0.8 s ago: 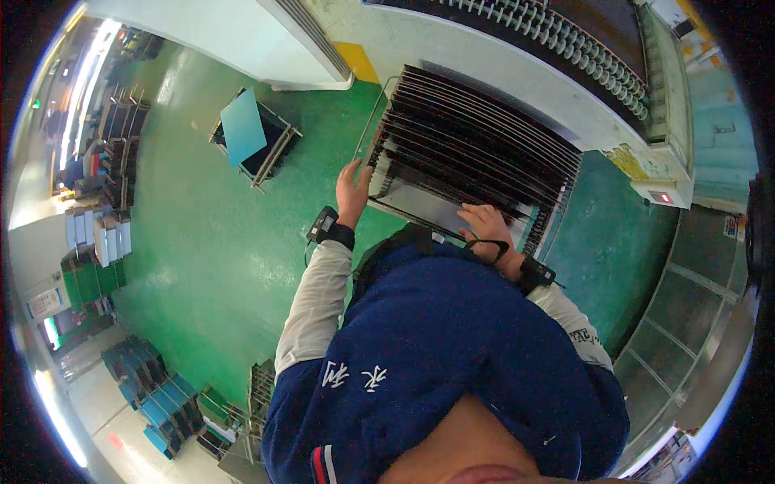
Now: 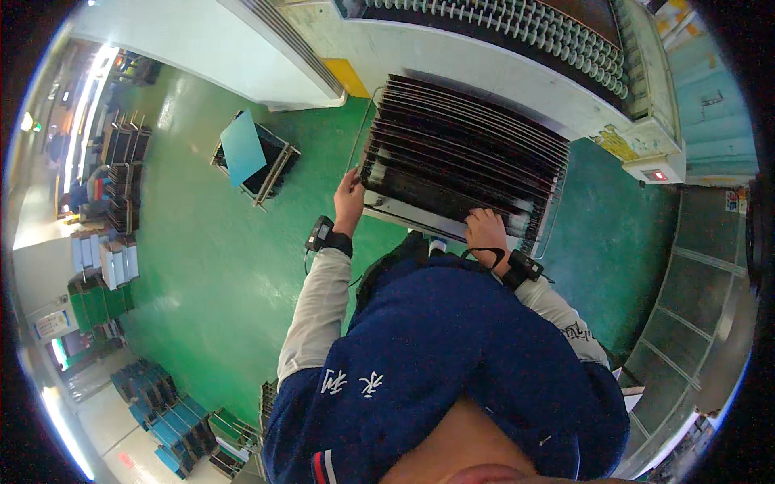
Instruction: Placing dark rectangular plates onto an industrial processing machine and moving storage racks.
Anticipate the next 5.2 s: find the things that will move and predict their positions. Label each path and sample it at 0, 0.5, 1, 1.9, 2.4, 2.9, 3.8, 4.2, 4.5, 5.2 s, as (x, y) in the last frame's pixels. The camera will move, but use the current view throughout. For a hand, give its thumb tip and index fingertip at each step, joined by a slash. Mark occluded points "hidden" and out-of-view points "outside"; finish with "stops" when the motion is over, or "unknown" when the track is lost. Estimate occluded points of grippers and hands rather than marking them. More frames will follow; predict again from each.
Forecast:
dark rectangular plate: (430, 196) (419, 199) (439, 201) (445, 67) (450, 59) (528, 67) (587, 41) (586, 24) (584, 21) (567, 5)
dark rectangular plate: (432, 190) (421, 194) (444, 192) (445, 66) (435, 54) (407, 27) outside outside outside outside
left hand: (359, 183)/(355, 170) (352, 199)/(346, 196) (370, 207)/(374, 212) (368, 152)/(376, 144) (352, 123)/(362, 122) (363, 112)/(365, 112) (357, 65)/(360, 66) (368, 46)/(372, 44) (368, 44)/(371, 41) (374, 55)/(379, 50)
right hand: (469, 230)/(469, 221) (473, 223)/(472, 220) (505, 214)/(508, 210) (536, 70)/(525, 73) (540, 67)/(529, 67) (563, 172)/(549, 168) (596, 144)/(587, 145) (596, 120)/(588, 122) (594, 117)/(587, 119) (590, 109)/(583, 108)

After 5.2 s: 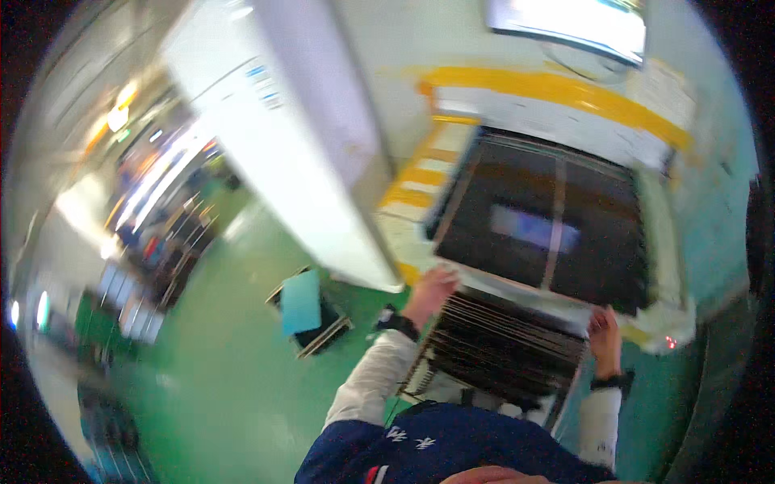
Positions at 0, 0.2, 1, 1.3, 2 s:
left hand: (438, 276)/(442, 270) (431, 298)/(437, 295) (444, 382)/(444, 361) (446, 398)/(450, 370) (435, 401)/(447, 372)
right hand: (605, 307)/(599, 308) (572, 333)/(565, 336) (502, 382)/(500, 375) (500, 387)/(500, 375) (492, 406)/(488, 388)

